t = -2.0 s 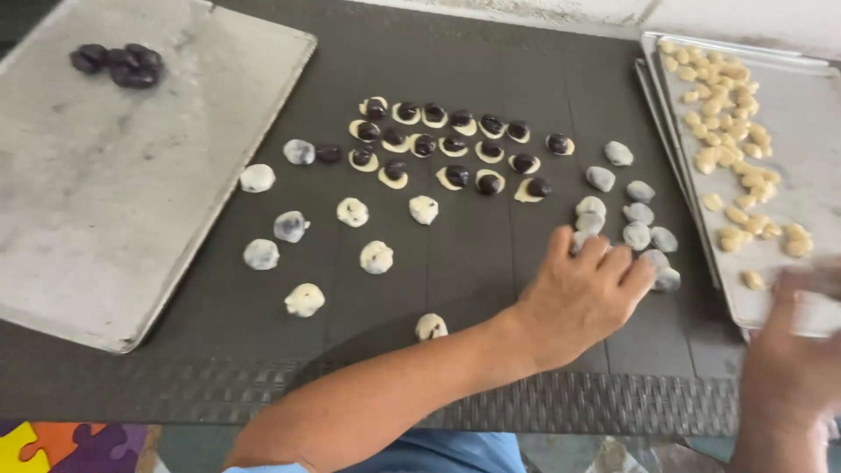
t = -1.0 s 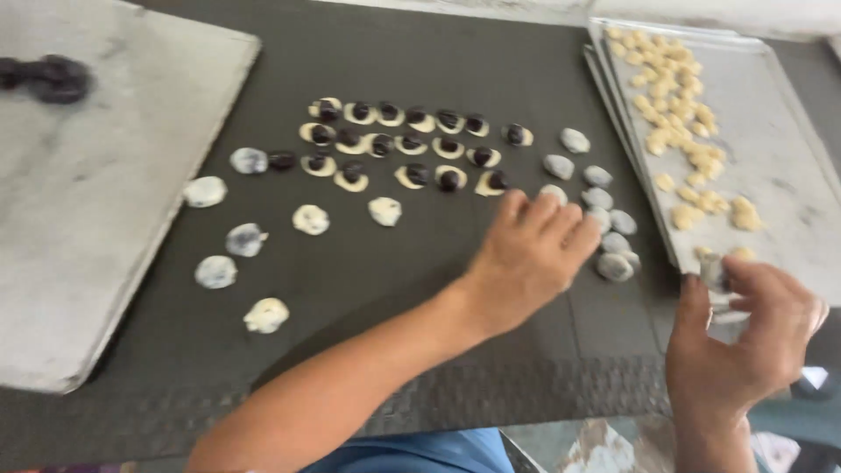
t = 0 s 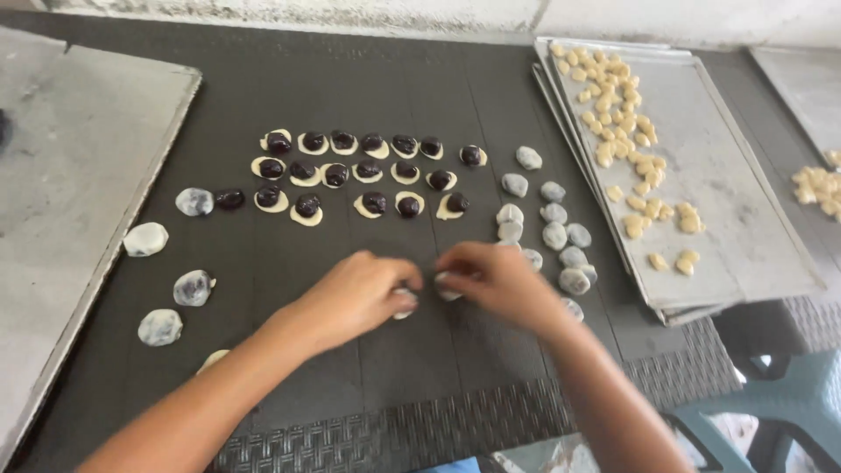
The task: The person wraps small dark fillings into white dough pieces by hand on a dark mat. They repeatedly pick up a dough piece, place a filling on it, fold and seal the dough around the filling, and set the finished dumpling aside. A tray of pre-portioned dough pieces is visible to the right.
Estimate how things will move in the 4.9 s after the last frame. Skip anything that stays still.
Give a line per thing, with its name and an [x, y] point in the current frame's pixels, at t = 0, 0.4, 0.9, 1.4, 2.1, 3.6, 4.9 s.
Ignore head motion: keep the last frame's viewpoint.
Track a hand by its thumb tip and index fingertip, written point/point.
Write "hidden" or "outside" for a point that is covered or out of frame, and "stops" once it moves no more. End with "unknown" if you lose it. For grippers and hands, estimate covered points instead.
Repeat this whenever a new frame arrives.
white filled dumpling: [405, 304] [437, 197] [465, 109] stops
white filled dumpling: [448, 286] outside [510, 112] stops
dough piece with dark filling: [473, 155] [473, 155] [481, 161] [478, 182] [472, 229] [401, 322] [401, 318]
left hand: [410, 296]/[413, 286] [504, 40]/[517, 32] [469, 158]/[472, 148] [480, 143]/[483, 141] [468, 213]/[476, 209] [388, 333]/[393, 310] [412, 209]/[409, 194]
right hand: [445, 275]/[439, 261] [589, 14]/[594, 2] [479, 151]/[481, 148] [476, 172]/[484, 162] [489, 213]/[488, 210] [404, 317]/[401, 321] [419, 196]/[422, 191]

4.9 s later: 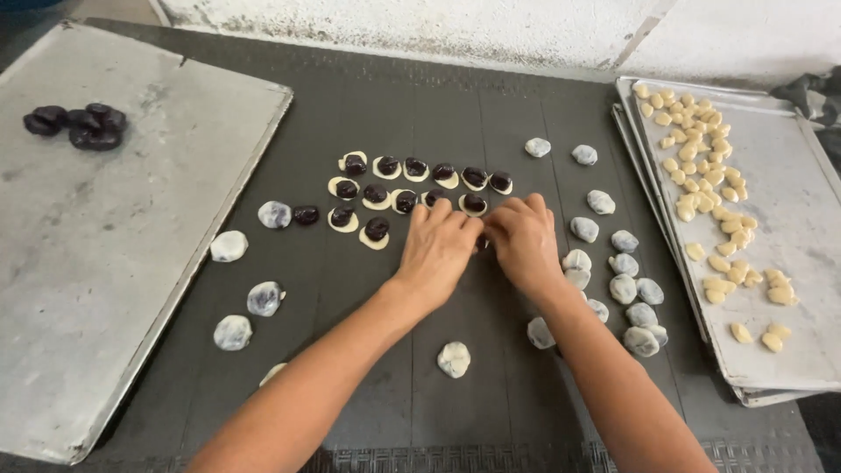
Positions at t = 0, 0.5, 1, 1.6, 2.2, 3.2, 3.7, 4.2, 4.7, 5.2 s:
dough piece with dark filling: [484, 240] [502, 252] [498, 268] [475, 304] [460, 290] stops
dough piece with dark filling: [438, 235] [438, 235] [438, 235] [438, 235] [438, 235] [437, 243] [436, 247] [439, 276] [414, 366] [398, 365]
left hand: [476, 248]/[475, 233] [477, 242]/[475, 237] [509, 244]/[501, 248] [479, 289]/[482, 288] [458, 297]/[455, 284] [446, 245]/[437, 236] [432, 250]/[428, 237] [453, 283]/[448, 282] [420, 338]/[424, 347] [384, 365]/[394, 324]
right hand: [483, 234]/[486, 229] [478, 256]/[483, 239] [496, 267]/[505, 250] [480, 306]/[485, 301] [466, 303]/[477, 298] [449, 230]/[445, 224] [438, 261]/[439, 231] [431, 299]/[440, 265] [424, 379]/[419, 365] [395, 346]/[400, 347]

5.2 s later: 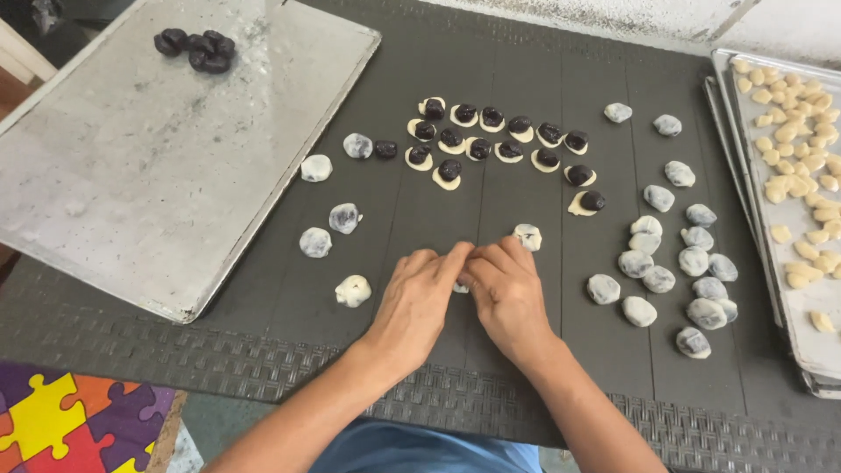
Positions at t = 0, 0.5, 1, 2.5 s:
left hand: [451, 281]/[463, 247] [450, 288]/[457, 278] [453, 296]/[452, 295] [575, 211]/[577, 197]
right hand: [459, 270]/[462, 273] [453, 289]/[464, 272] [460, 285]/[457, 284] [588, 221]/[590, 196]

